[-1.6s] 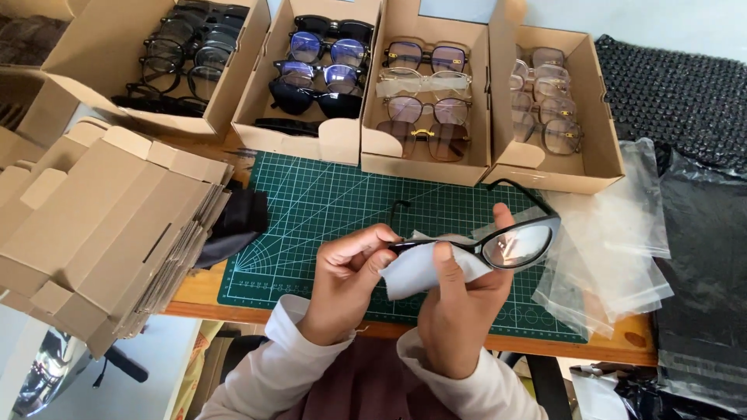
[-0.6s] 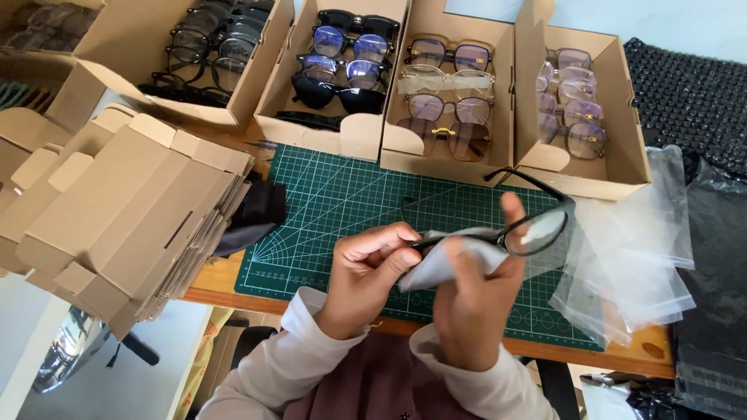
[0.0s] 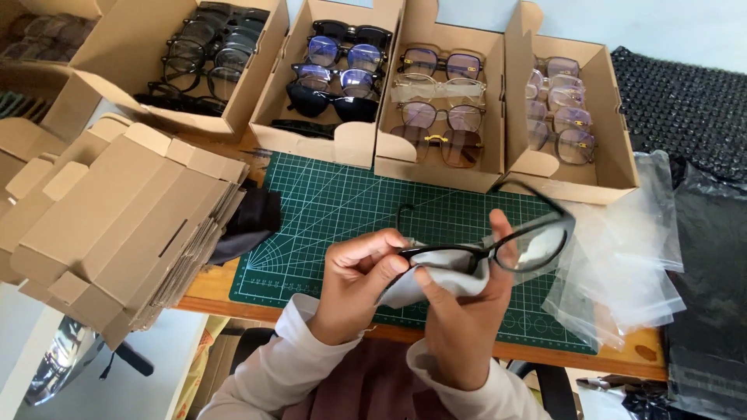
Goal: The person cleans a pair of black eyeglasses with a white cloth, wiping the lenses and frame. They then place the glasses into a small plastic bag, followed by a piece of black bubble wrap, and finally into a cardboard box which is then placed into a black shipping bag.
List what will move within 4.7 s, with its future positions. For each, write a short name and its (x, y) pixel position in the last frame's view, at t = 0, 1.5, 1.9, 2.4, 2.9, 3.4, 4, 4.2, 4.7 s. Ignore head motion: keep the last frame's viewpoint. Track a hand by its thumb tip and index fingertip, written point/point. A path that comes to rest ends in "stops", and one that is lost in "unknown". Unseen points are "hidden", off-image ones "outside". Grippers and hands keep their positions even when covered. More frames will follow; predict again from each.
black eyeglasses: (488, 251) (503, 250) (499, 255) (499, 255) (502, 260) (497, 251) (502, 258) (492, 258) (499, 269)
white cleaning cloth: (438, 278) (448, 278) (450, 282) (448, 281) (452, 284) (455, 286) (462, 282) (448, 283) (451, 287)
left hand: (405, 262)/(408, 247) (414, 266)/(416, 253) (412, 264)/(418, 257) (413, 265)/(418, 257) (415, 264)/(417, 261) (414, 271)/(416, 259) (420, 274)/(422, 268) (412, 272)/(415, 260) (418, 280)/(420, 268)
right hand: (424, 269)/(505, 212) (438, 263)/(518, 213) (450, 265)/(527, 219) (447, 261)/(520, 212) (457, 261)/(531, 211) (461, 271)/(534, 217) (472, 262)/(533, 210) (455, 263)/(514, 206) (449, 280)/(512, 220)

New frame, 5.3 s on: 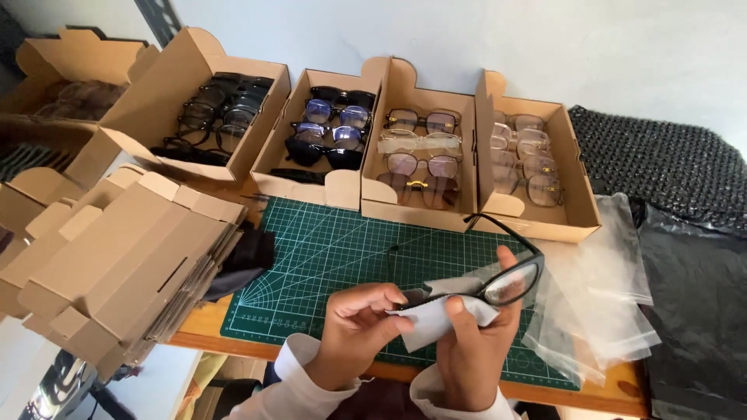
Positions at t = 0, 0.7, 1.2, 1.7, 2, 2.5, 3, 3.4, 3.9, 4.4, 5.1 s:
black eyeglasses: (476, 292) (474, 292) (478, 302) (482, 309) (475, 299) (483, 304) (478, 320) (437, 324) (406, 292) (424, 325) (427, 318)
white cleaning cloth: (441, 315) (439, 315) (438, 322) (440, 325) (439, 328) (443, 325) (443, 326) (428, 304) (528, 298) (477, 283) (489, 284)
left hand: (411, 324)/(405, 304) (391, 309)/(401, 301) (399, 311)/(407, 308) (402, 313)/(408, 311) (393, 307)/(404, 311) (401, 313)/(406, 312) (392, 308)/(400, 301) outside/(413, 334) (363, 334)/(361, 298) (362, 340)/(372, 320) (373, 325)/(388, 311)
right hand: (449, 300)/(499, 253) (451, 297)/(501, 251) (449, 310)/(488, 255) (429, 325)/(489, 262) (426, 324)/(494, 258) (443, 314)/(490, 254) (434, 335)/(484, 279) (416, 360)/(422, 317) (544, 305)/(569, 296) (478, 284)/(491, 295) (497, 282)/(504, 307)

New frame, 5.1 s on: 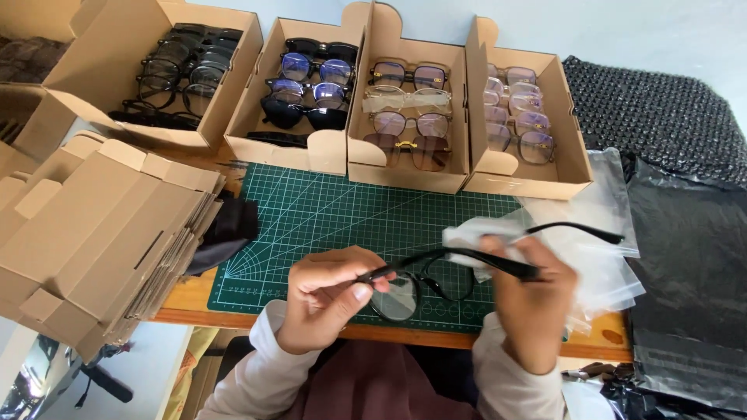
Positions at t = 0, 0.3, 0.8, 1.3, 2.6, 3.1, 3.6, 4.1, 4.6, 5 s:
black eyeglasses: (423, 278) (423, 253) (444, 246) (436, 243) (410, 240) (424, 234) (423, 238) (438, 253) (436, 253) (428, 249)
white cleaning cloth: (484, 241) (643, 263) (435, 306) (429, 307) (454, 240) stops
left hand: (368, 287)/(383, 272) (382, 278)/(393, 273) (425, 309)/(422, 293) (423, 321)/(418, 296) (338, 250)/(356, 237) (365, 242)/(365, 237) (362, 263)/(373, 255) (388, 287)/(401, 272) (390, 282)/(409, 260) (400, 256)/(410, 248)
right hand: (492, 239)/(498, 263) (631, 275)/(603, 296) (444, 301)/(429, 282) (432, 306)/(432, 294) (523, 261)/(503, 240) (518, 276)/(501, 259) (458, 289)/(453, 269) (441, 265)/(448, 246) (443, 268)/(443, 239) (425, 298)/(441, 248)

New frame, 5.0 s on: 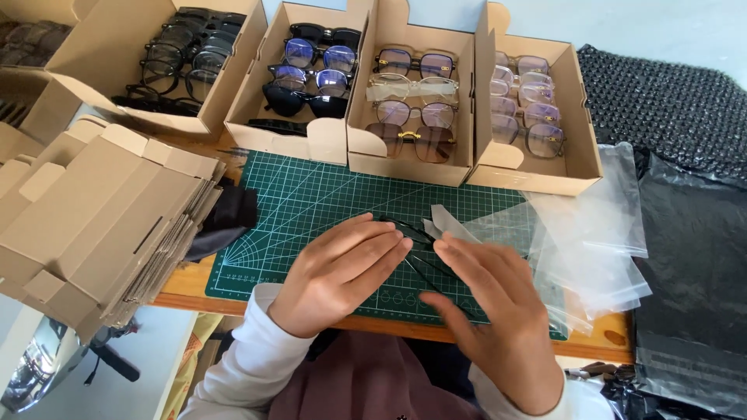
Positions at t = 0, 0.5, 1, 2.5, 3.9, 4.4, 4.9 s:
black eyeglasses: (426, 245) (516, 246) (553, 221) (527, 234) (431, 253) (423, 276) (339, 267)
white cleaning cloth: (448, 226) (448, 226) (423, 219) (381, 221) stops
small clear plastic bag: (500, 230) (500, 230) (500, 230) (407, 274) (313, 232) (311, 244) (319, 266)
left hand: (398, 252)/(408, 244) (472, 284)/(472, 288) (411, 235)/(405, 238) (422, 304)/(436, 272) (395, 287)/(403, 267) (389, 313)/(396, 301) (376, 339)/(393, 324)
right hand: (422, 296)/(440, 245) (500, 266)/(532, 229) (545, 244)/(585, 223) (526, 268)/(577, 245) (433, 306)/(430, 286) (490, 330)/(517, 302) (400, 324)/(409, 314)

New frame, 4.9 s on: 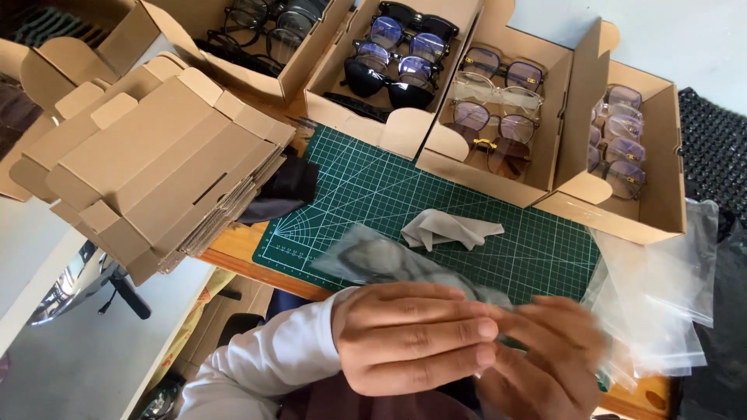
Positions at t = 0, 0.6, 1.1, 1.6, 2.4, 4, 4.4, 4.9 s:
black eyeglasses: (426, 275) (449, 291) (469, 304) (454, 332) (485, 291) hidden (577, 278) (600, 266)
small clear plastic bag: (409, 271) (483, 316) (468, 312) (449, 340) (487, 288) (514, 274) (581, 277) (600, 266)
foldable brown cardboard box: (169, 166) (169, 166) (169, 166) (169, 166) (169, 166) (359, 176) (424, 251) (442, 252)
left hand: (468, 367)/(492, 355) (473, 333)/(478, 316) (455, 327)/(455, 296) (438, 349)/(440, 345) (455, 304)/(465, 263) (334, 273)/(333, 277) (417, 321)/(412, 323) (344, 328)/(359, 263)
right hand: (477, 350)/(491, 343) (469, 338)/(483, 328) (474, 334)/(498, 325) (456, 364)/(457, 355) (502, 304)/(520, 308) (490, 287)/(490, 297) (564, 277)/(563, 297) (506, 345)/(511, 301)

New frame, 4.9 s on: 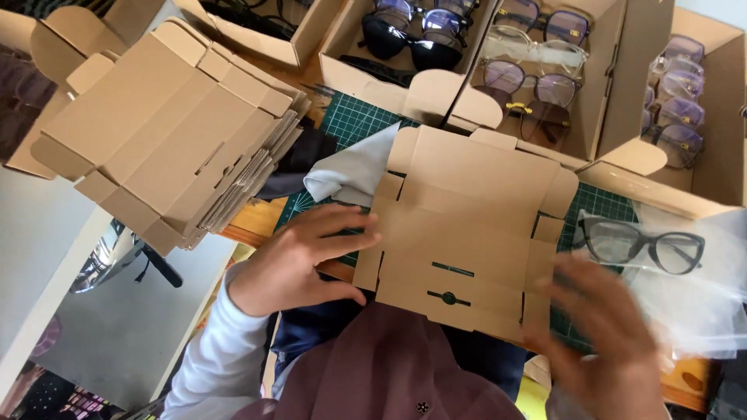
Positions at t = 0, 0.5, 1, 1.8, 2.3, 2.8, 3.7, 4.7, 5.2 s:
black eyeglasses: (641, 244) (641, 244) (641, 244) (641, 244) (641, 244) (641, 244) (663, 257) (617, 276) outside
small clear plastic bag: (641, 244) (641, 244) (641, 244) (641, 244) (641, 244) (641, 244) (651, 249) (611, 271) outside
foldable brown cardboard box: (467, 228) (476, 218) (479, 230) (477, 234) (478, 231) (479, 220) (480, 223) (453, 203) (465, 254)
left hand: (364, 306)/(379, 241) (397, 263)/(402, 217) (413, 257)/(417, 217) (404, 264)/(431, 250) (403, 291)/(442, 224) (426, 279)/(438, 256) (433, 278)/(426, 276) (414, 267)/(404, 251) (743, 203)/outside
right hand: (534, 325)/(541, 281) (502, 327)/(500, 306) (526, 354)/(548, 275) (522, 320)/(557, 283) (508, 358)/(531, 303) (510, 302)/(524, 289) (682, 271)/(673, 240) (631, 306)/(633, 278) outside

